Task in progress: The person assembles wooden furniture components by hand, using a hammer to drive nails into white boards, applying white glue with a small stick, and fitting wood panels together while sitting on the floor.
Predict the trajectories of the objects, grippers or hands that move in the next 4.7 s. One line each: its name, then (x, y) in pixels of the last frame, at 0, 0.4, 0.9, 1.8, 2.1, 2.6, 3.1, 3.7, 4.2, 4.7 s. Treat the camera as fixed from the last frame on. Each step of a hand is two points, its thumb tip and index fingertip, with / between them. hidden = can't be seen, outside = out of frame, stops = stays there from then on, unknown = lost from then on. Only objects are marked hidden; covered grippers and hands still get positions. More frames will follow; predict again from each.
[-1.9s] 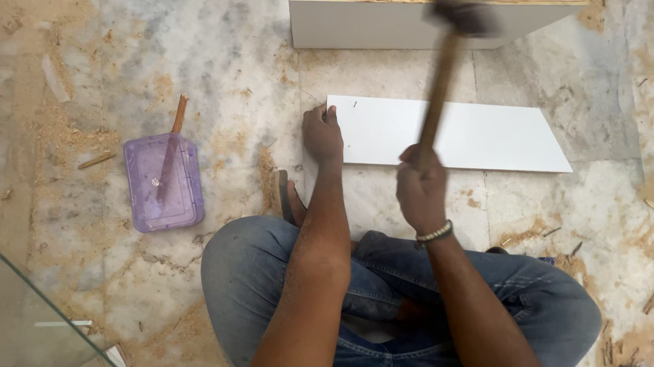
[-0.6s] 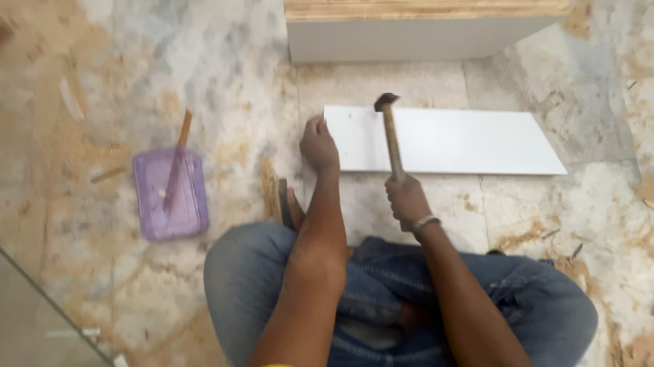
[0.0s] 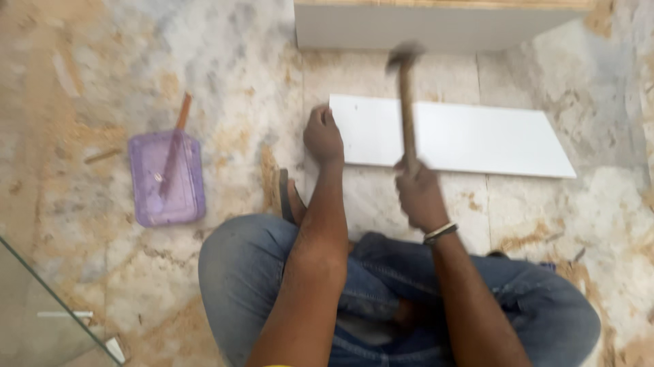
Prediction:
wooden-handled hammer: (408, 114) (375, 140) (396, 134) (530, 127) (596, 185) (578, 185) (587, 175) (632, 176) (531, 259) (555, 245)
white board with angled end: (445, 138) (445, 138) (445, 138) (445, 138) (461, 162) (392, 137) (391, 149) stops
left hand: (327, 109)/(326, 107) (326, 109)/(324, 107) (325, 113)/(322, 109) (377, 141)/(351, 111) (409, 185)/(397, 132) (345, 163)/(320, 111) (463, 184)/(479, 158) (468, 216)/(470, 205) (471, 221)/(499, 165) (470, 224)/(497, 170)
right hand: (403, 174)/(398, 172) (386, 184)/(381, 183) (393, 186)/(389, 184) (524, 178)/(515, 173) (565, 195)/(564, 209) (561, 201)/(551, 207) (579, 189)/(559, 189) (612, 202)/(586, 207) (536, 289)/(512, 270) (549, 274)/(527, 263)

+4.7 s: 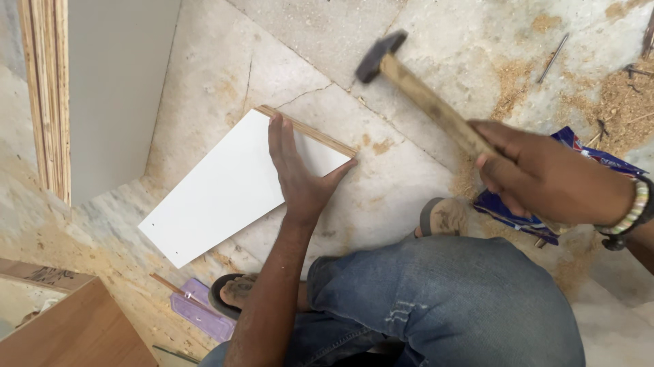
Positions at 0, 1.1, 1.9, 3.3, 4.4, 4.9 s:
wooden-handled hammer: (445, 117) (508, 104) (539, 81) (492, 95) stops
small metal nail: hidden hidden hidden hidden (282, 142) (261, 165)
left hand: (355, 162)/(286, 123) (335, 167)/(322, 153) (326, 160)/(312, 134) (310, 146)/(246, 123) (273, 148)/(241, 136) (275, 158)/(272, 153)
right hand: (469, 161)/(455, 143) (514, 149)/(504, 107) (493, 107)/(499, 90) (424, 103)/(435, 99) (284, 136)/(292, 122) (330, 67)/(341, 47)

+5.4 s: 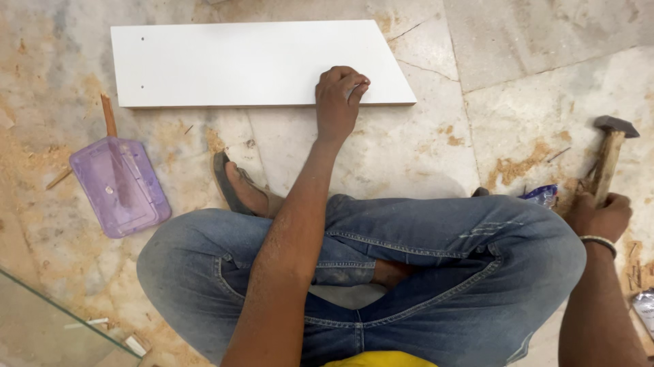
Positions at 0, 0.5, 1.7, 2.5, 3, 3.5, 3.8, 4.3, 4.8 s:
wooden-handled hammer: (607, 168) (647, 182) (352, 139) (510, 100) (623, 102) (605, 92) (574, 96) (463, 114) (324, 149)
small metal nail: (360, 85) (354, 81) (346, 81) (340, 76) stops
left hand: (365, 85)/(365, 85) (358, 84)/(359, 81) (347, 85)/(346, 83) (348, 106)/(319, 53) (410, 94)/(412, 81) (396, 48)/(373, 35) (393, 45)/(368, 19) (341, 112)/(302, 47) (347, 102)/(306, 36)
right hand: (587, 203)/(606, 201) outside/(641, 125) (380, 173)/(380, 162) (486, 139)/(472, 120) (542, 142)/(517, 122) (550, 140)/(522, 119) (540, 142)/(510, 123) (470, 140)/(449, 128) (360, 176)/(361, 165)

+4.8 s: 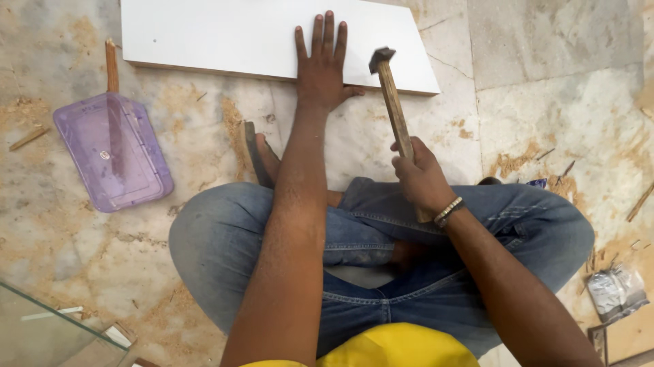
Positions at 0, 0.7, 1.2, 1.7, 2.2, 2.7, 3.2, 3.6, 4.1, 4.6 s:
wooden-handled hammer: (399, 124) (423, 90) (424, 81) (424, 82) (424, 82) (425, 80) (419, 88) (573, 93) (574, 74) (561, 82)
right hand: (394, 160)/(392, 151) (438, 134)/(432, 133) (440, 117)/(435, 119) (437, 125)/(433, 127) (430, 125)/(425, 127) (423, 121)/(419, 124) (425, 119)/(427, 127) (465, 99)/(461, 107) (476, 83)/(474, 91) (466, 92)/(458, 95)

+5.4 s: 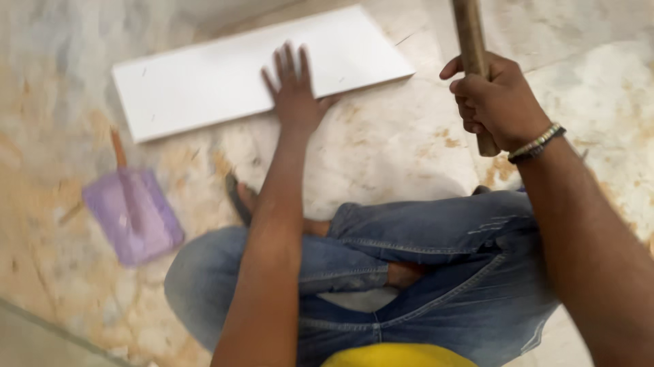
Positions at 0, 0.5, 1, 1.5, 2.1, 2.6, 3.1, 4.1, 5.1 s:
wooden-handled hammer: (472, 46) (595, 36) outside (609, 16) (598, 16) (621, 34) (505, 33) (358, 39) (375, 34)
small metal nail: hidden hidden hidden (552, 175) hidden hidden (315, 31) (319, 27) (326, 46)
left hand: (338, 95)/(298, 44) (429, 152)/(441, 119) (534, 186)/(540, 178) (536, 179)/(529, 172) (546, 176)/(550, 168) (466, 116)/(470, 100) (314, 35)/(313, 28) (326, 30)/(323, 30) (322, 39)/(297, 15)
right hand: (454, 90)/(448, 89) (557, 51)/(547, 39) (569, 61)/(559, 43) (572, 53)/(567, 40) (558, 57)/(561, 38) (581, 45)/(574, 27) (488, 83)/(476, 61) (370, 101)/(369, 95) (385, 94)/(380, 89)

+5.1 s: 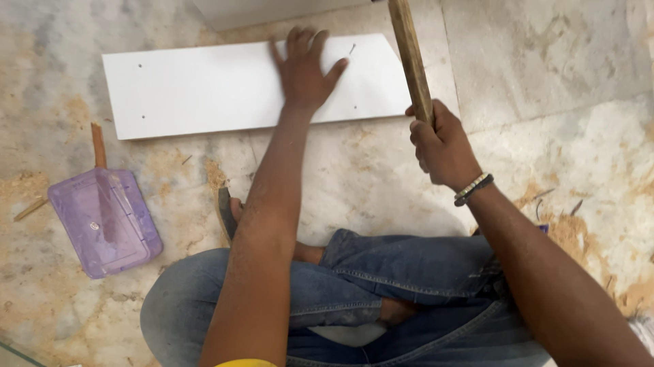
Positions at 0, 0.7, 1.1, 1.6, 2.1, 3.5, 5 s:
wooden-handled hammer: (412, 66) (372, 131) (475, 89) (538, 84) (554, 121) (597, 171) (383, 95)
left hand: (344, 60)/(322, 33) (321, 61)/(310, 59) (315, 61)/(309, 59) (314, 61)/(308, 60) (313, 59)/(308, 58) (309, 57)/(304, 56) (304, 60)/(301, 60)
right hand: (415, 125)/(409, 118) (360, 178)/(360, 170) (395, 140)/(387, 131) (392, 151)/(387, 145) (385, 152)/(379, 152) (492, 137)/(491, 127) (395, 164)/(389, 160)

